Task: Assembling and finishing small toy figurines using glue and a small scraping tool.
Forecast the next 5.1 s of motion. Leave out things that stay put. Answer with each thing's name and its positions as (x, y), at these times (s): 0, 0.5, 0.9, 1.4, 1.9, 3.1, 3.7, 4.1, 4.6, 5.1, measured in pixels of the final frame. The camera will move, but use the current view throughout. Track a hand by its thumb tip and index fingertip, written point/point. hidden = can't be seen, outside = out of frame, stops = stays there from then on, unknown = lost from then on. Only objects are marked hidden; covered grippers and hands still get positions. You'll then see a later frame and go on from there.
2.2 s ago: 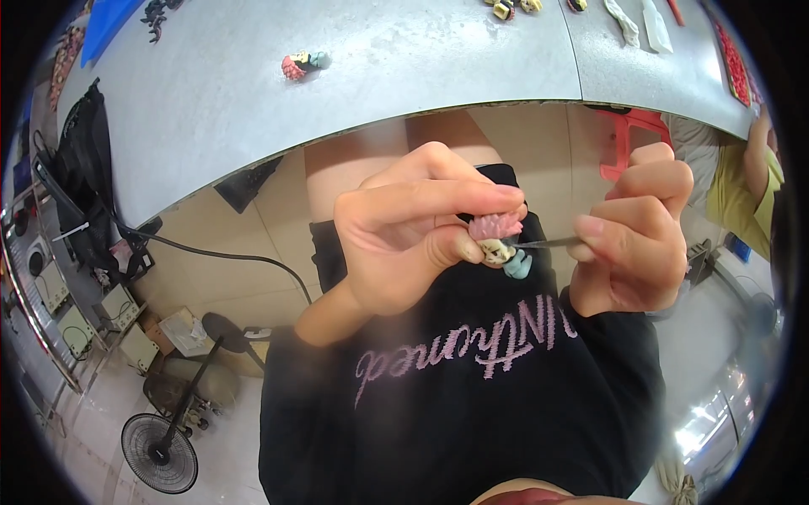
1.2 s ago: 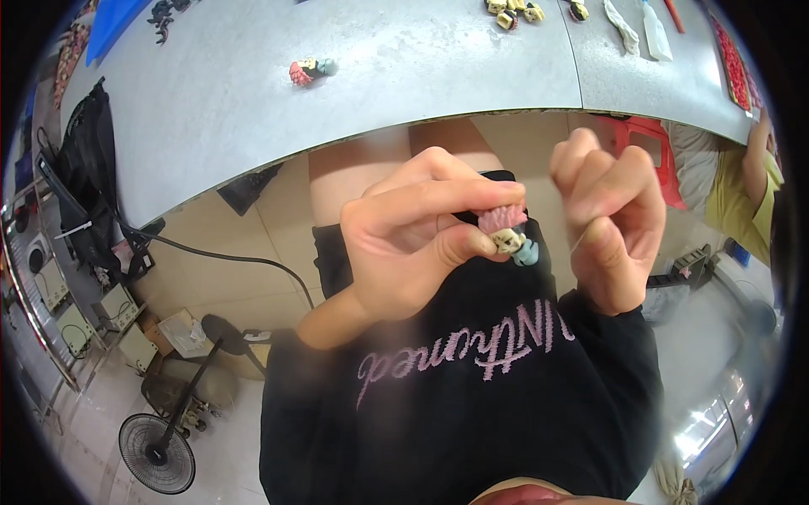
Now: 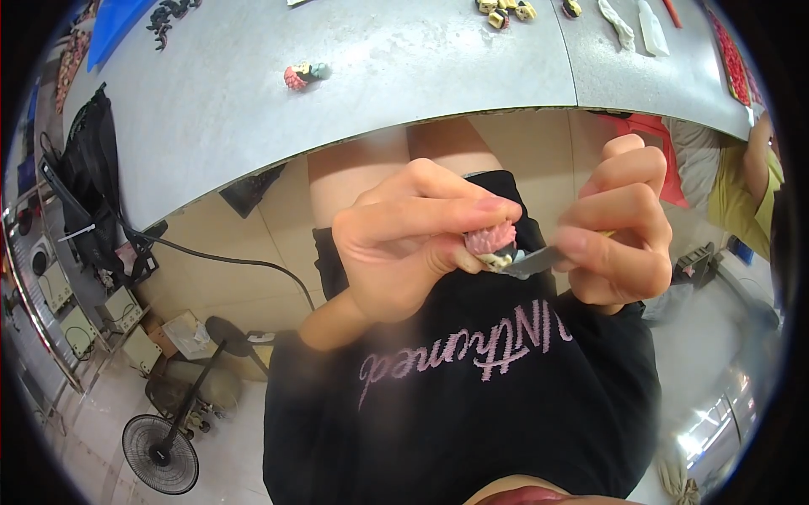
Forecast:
pink-haired toy figurine: (497, 247) (508, 253) (512, 250) (523, 234) (518, 235) (509, 218) (511, 224) (507, 225) (510, 223) (507, 207)
thin metal scraping blade: (533, 263) (540, 267) (534, 267) (536, 246) (528, 245) (533, 227) (529, 232) (541, 246) (546, 231) (522, 208)
left hand: (489, 253)/(498, 211) (487, 257)/(508, 227) (496, 250)/(511, 221) (504, 244)/(524, 208) (501, 245)/(521, 203) (486, 232)/(508, 180) (490, 236)/(510, 186) (487, 233)/(507, 186) (486, 235)/(498, 190) (482, 222)/(488, 173)
right hand: (541, 253)/(565, 241) (551, 259)/(579, 250) (544, 270)/(576, 250) (546, 259)/(576, 234) (555, 248)/(569, 226) (552, 236)/(565, 209) (549, 223)/(565, 207) (547, 248)/(563, 221) (548, 247)/(569, 218) (535, 228)/(563, 188)

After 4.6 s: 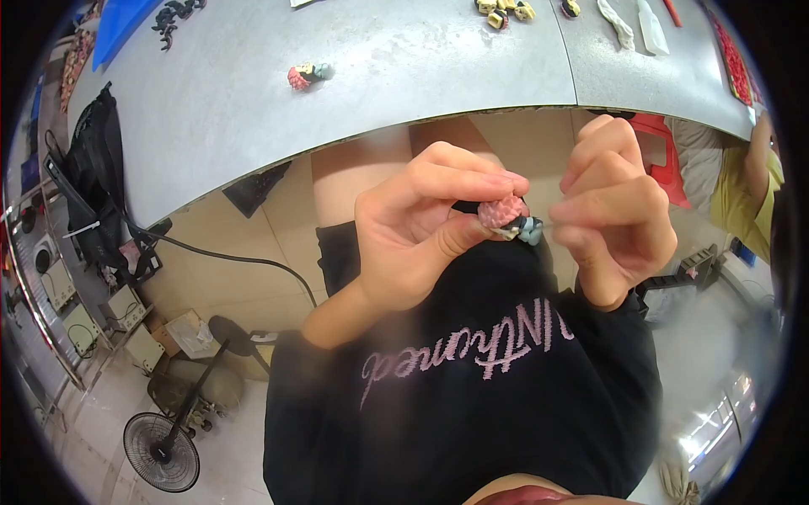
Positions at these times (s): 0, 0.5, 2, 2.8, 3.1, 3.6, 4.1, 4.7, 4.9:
pink-haired toy figurine: (511, 220) (507, 204) (454, 236) (483, 226) (487, 227) (492, 223) stops
thin metal scraping blade: (546, 227) (523, 205) (480, 243) (527, 231) (528, 212) (530, 208) (531, 208) (534, 225) (534, 219)
left hand: (487, 232)/(498, 187) (483, 219)/(489, 171) (434, 262)/(471, 178) (458, 249)/(506, 177) (465, 248)/(506, 176) (473, 242)/(509, 176) (473, 241)/(512, 178) (475, 236)/(509, 174) (482, 238)/(513, 170)
right hand: (547, 243)/(568, 214) (535, 225)/(563, 185) (489, 245)/(511, 213) (518, 245)/(554, 216) (532, 231)/(564, 210) (538, 223)/(564, 205) (537, 228)/(565, 209) (539, 236)/(571, 212) (541, 235)/(574, 212)

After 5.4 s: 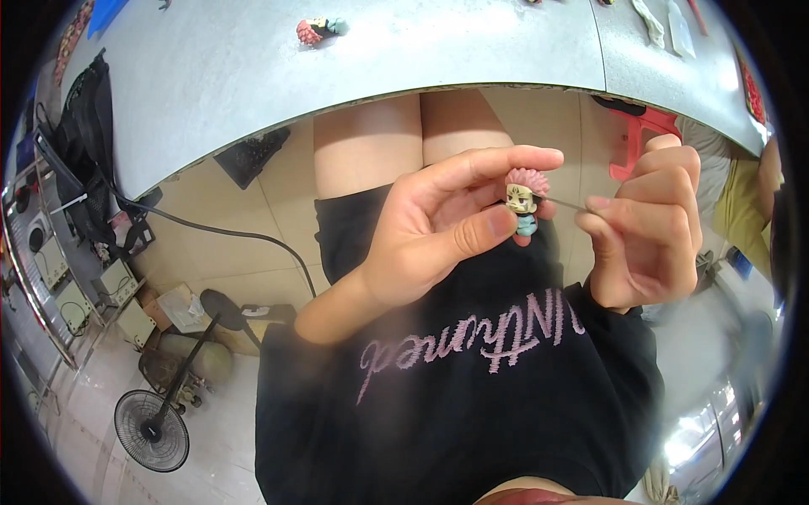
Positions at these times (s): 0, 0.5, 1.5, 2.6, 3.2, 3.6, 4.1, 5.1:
pink-haired toy figurine: (525, 202) (526, 205) (484, 163) (392, 53) (380, 48) (386, 50) (390, 49) outside
thin metal scraping blade: (565, 203) (564, 213) (617, 140) (412, 18) (417, 1) outside (489, 6) outside
left hand: (508, 222)/(540, 154) (511, 229)/(545, 161) (473, 182)/(507, 113) (387, 65)/(386, 11) (386, 64)/(379, 8) (400, 70)/(371, 22) (417, 65)/(389, 31) outside
right hand: (572, 221)/(609, 203) (565, 232)/(602, 212) (610, 142)/(639, 139) (479, 74)/(476, 39) (473, 54)/(470, 38) (527, 16)/(511, 2) (515, 9)/(495, 20) outside

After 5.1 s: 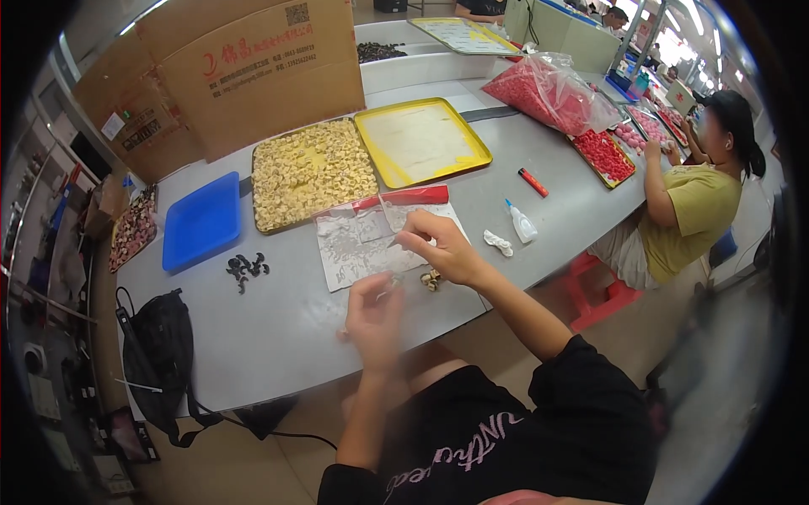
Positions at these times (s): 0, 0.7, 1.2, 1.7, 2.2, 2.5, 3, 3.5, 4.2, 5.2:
pink-haired toy figurine: (386, 290) (392, 289) (399, 282) stops
thin metal scraping blade: (393, 244) (404, 254) (401, 262) (414, 264) (417, 268) (417, 267) (418, 269) (418, 270) (416, 273) (414, 279)
right hand: (402, 240)/(410, 243) (408, 249)/(417, 251) (407, 257)/(418, 254) (407, 273)/(424, 260) (411, 278)/(429, 263) (410, 276)/(426, 262) (412, 279)/(431, 263) (412, 277)/(431, 262) (413, 280)/(430, 262) (418, 281)/(434, 263)

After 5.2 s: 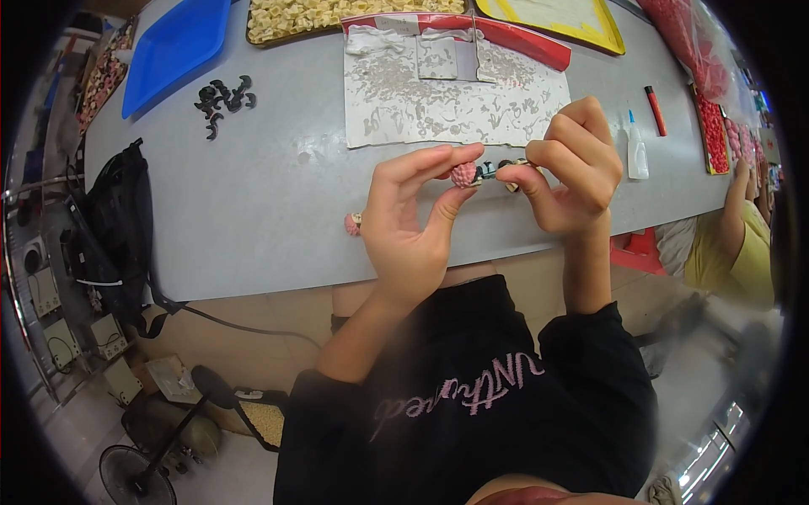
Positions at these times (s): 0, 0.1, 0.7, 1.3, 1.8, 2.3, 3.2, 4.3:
pink-haired toy figurine: (471, 174) (472, 174) (473, 176) (474, 179) (475, 181) (462, 180) (443, 186) (440, 184)
thin metal scraping blade: (498, 172) (498, 172) (505, 168) (506, 170) (507, 173) (527, 164) (473, 172) (462, 183)
left hand: (467, 185)/(443, 151) (468, 186)/(443, 152) (470, 188)/(445, 152) (470, 189)/(448, 154) (470, 190)/(451, 156) (453, 187)/(455, 152) (420, 160)/(463, 172) (416, 155)/(456, 173)
right hand: (502, 176)/(541, 162) (501, 177)/(540, 163) (501, 177)/(541, 160) (497, 183)/(538, 165) (497, 184)/(537, 164) (506, 172)/(537, 152) (489, 186)/(512, 162) (482, 186)/(506, 166)

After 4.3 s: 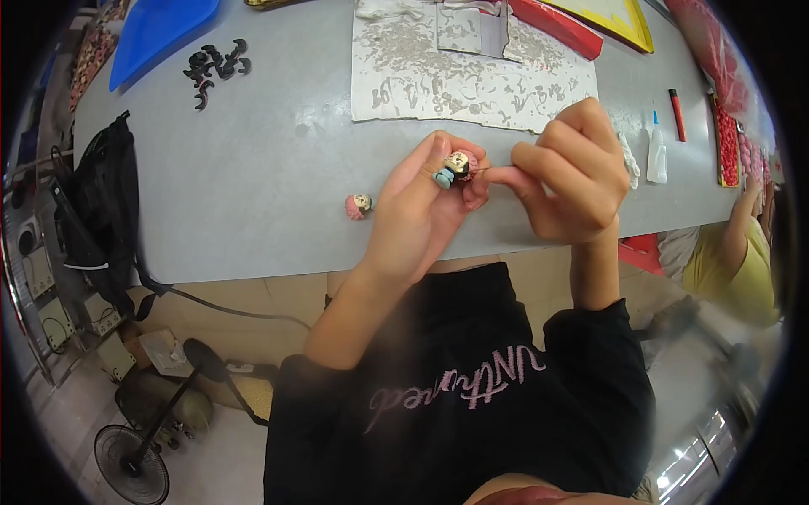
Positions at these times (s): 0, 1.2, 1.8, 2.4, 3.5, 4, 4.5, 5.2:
pink-haired toy figurine: (456, 168) hidden (464, 177) (467, 178) (464, 176) (464, 174) (469, 173) (477, 171)
thin metal scraping blade: (482, 169) (489, 168) (494, 172) (493, 178) (491, 171) (490, 173) (491, 175) (540, 137)
right hand: (502, 175)/(533, 156) (510, 176)/(539, 162) (506, 182)/(542, 159) (506, 191)/(541, 163) (514, 184)/(544, 165) (509, 183)/(540, 163) (508, 185)/(541, 164) (535, 146)/(545, 132)

